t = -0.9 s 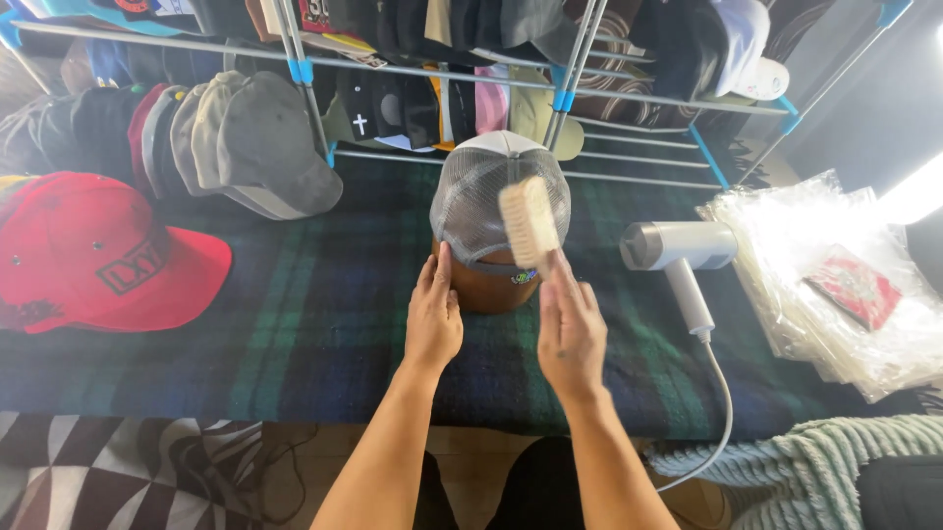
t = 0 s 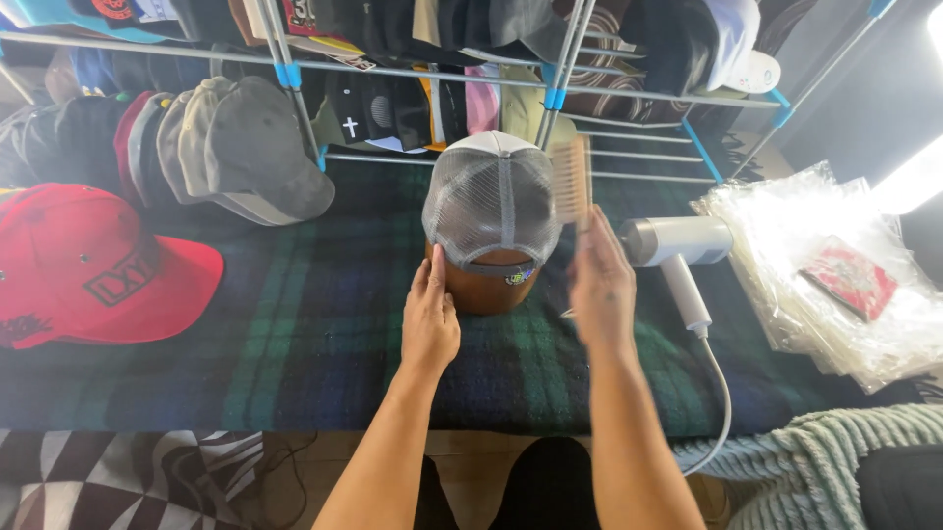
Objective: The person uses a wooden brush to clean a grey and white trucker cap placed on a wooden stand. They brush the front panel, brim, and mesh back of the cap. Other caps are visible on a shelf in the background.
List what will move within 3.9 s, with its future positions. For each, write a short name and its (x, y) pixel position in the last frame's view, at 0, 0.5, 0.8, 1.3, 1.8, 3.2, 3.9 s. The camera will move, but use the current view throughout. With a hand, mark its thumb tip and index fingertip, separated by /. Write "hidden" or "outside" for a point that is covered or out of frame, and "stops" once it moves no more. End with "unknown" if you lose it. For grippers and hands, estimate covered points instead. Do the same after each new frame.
wooden brush: (578, 203) (562, 298) (533, 164) (580, 233) (598, 273) (492, 225) (460, 202)
left hand: (444, 295)/(436, 245) (443, 295)/(435, 247) (443, 296)/(435, 245) (444, 295)/(438, 246) (434, 294)/(430, 260) (490, 264)/(471, 211) (461, 231)/(440, 189)
right hand: (585, 243)/(589, 209) (570, 311)/(579, 297) (555, 192)/(551, 174) (585, 252)/(581, 240) (591, 309)/(602, 291) (555, 226)/(567, 195) (558, 233)/(568, 204)

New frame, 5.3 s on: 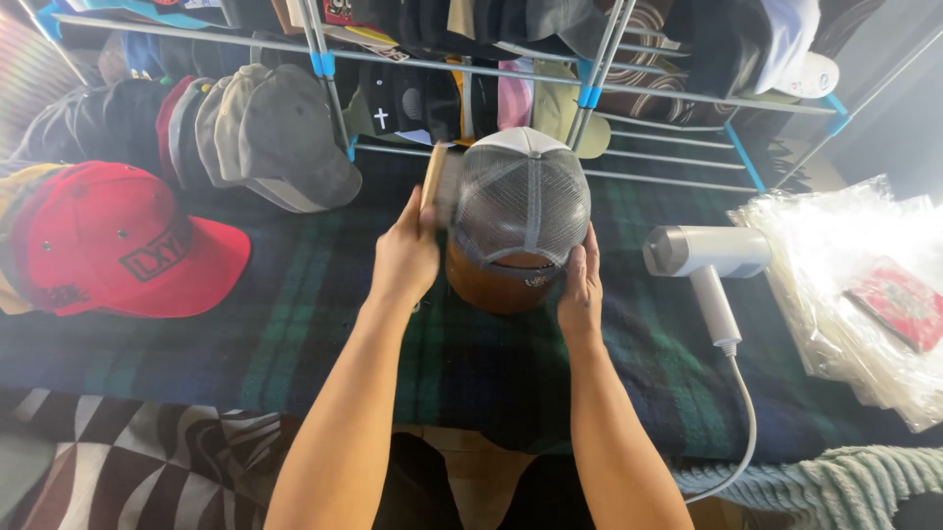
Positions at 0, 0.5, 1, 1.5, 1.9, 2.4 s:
wooden brush: (432, 209) (457, 341) (655, 310) (639, 321) stops
left hand: (442, 210)/(429, 188) (446, 355)/(464, 336) (463, 304)/(459, 282) (438, 301)/(441, 296) stops
right hand: (578, 247)/(588, 220) (572, 291)/(554, 304) (643, 354)/(666, 333) (649, 348)/(660, 337) (673, 328)/(683, 323) (699, 314)/(727, 295)

